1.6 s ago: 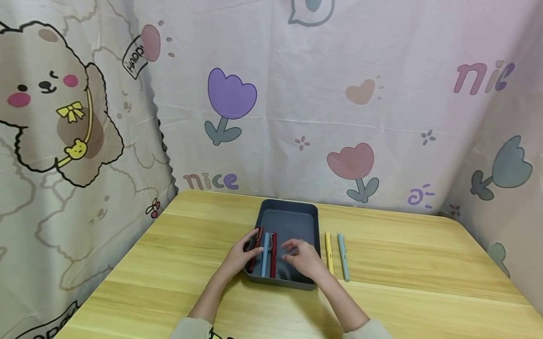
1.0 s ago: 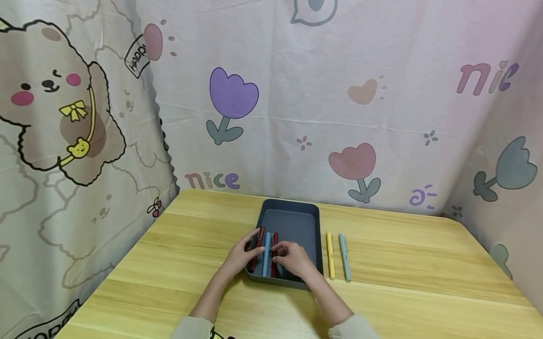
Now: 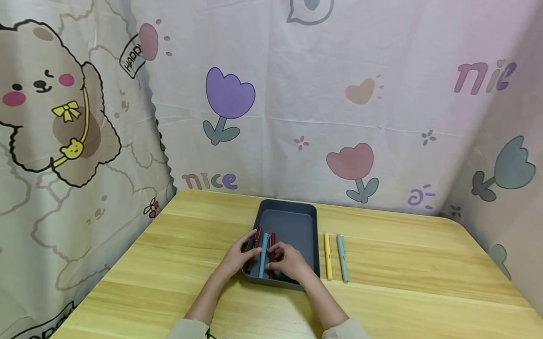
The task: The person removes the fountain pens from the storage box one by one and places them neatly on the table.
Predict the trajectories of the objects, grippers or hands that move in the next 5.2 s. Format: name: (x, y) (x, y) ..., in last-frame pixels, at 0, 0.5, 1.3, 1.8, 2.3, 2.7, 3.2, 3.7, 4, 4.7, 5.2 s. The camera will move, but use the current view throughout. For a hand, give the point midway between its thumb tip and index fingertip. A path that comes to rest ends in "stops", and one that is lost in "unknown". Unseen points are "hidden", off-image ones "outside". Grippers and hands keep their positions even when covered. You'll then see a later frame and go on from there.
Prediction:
dark red fountain pen: (273, 255) (274, 254) (275, 254) (277, 254) (278, 253) (278, 253) (282, 249) (289, 249) (296, 248) (312, 248) (329, 251)
right hand: (261, 263) (262, 263) (267, 258) (271, 256) (272, 257) (272, 257) (276, 253) (283, 253) (290, 252) (308, 251) (324, 254)

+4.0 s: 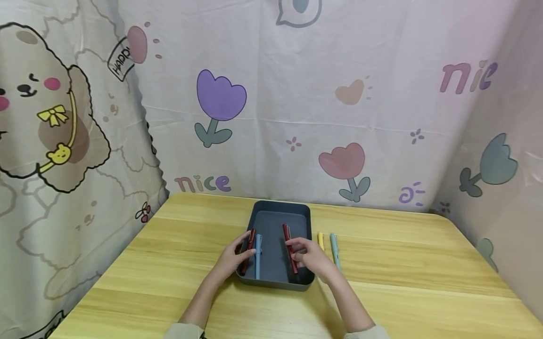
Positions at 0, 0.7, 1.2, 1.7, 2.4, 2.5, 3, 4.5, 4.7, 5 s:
dark red fountain pen: (290, 249) (306, 248) (323, 250) (337, 250) (347, 253) (348, 253) (349, 255) stops
right hand: (284, 252) (301, 251) (318, 253) (332, 255) (343, 257) (344, 258) (346, 260) stops

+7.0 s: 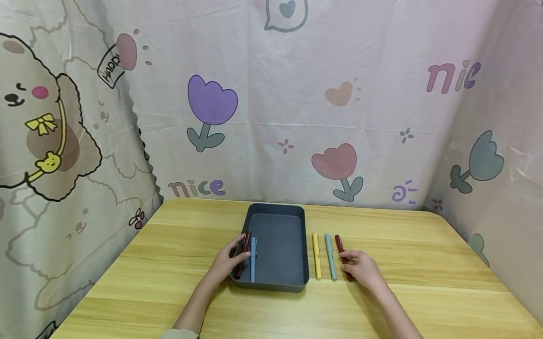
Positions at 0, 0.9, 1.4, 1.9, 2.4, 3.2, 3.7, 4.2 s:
right hand: (338, 265) (339, 263) (340, 262) (340, 263) (339, 263) (340, 257) (334, 255) (315, 257)

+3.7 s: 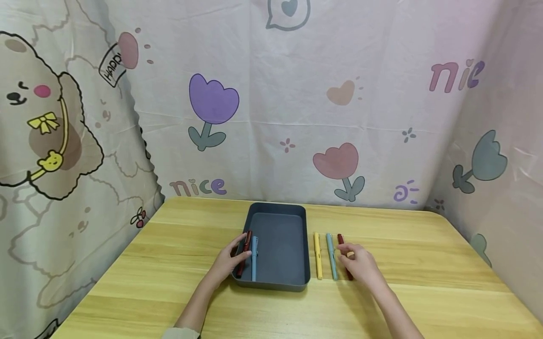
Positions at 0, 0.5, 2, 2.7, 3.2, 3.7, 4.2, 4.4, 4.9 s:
right hand: (335, 255) (317, 257) (256, 262) (245, 265) (243, 267) (249, 264) (250, 264) (251, 264) (253, 261)

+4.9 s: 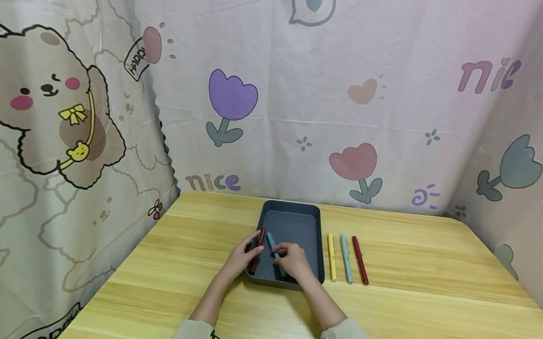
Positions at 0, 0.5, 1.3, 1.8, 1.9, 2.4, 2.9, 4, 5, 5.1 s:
light blue fountain pen: (276, 254) (280, 253) (287, 250) (297, 249) (301, 249) (317, 248) (334, 249) (364, 251) (374, 254) (374, 255)
right hand: (267, 259) (271, 256) (280, 251) (290, 250) (294, 250) (310, 250) (329, 251) (359, 253) (369, 255) (369, 256)

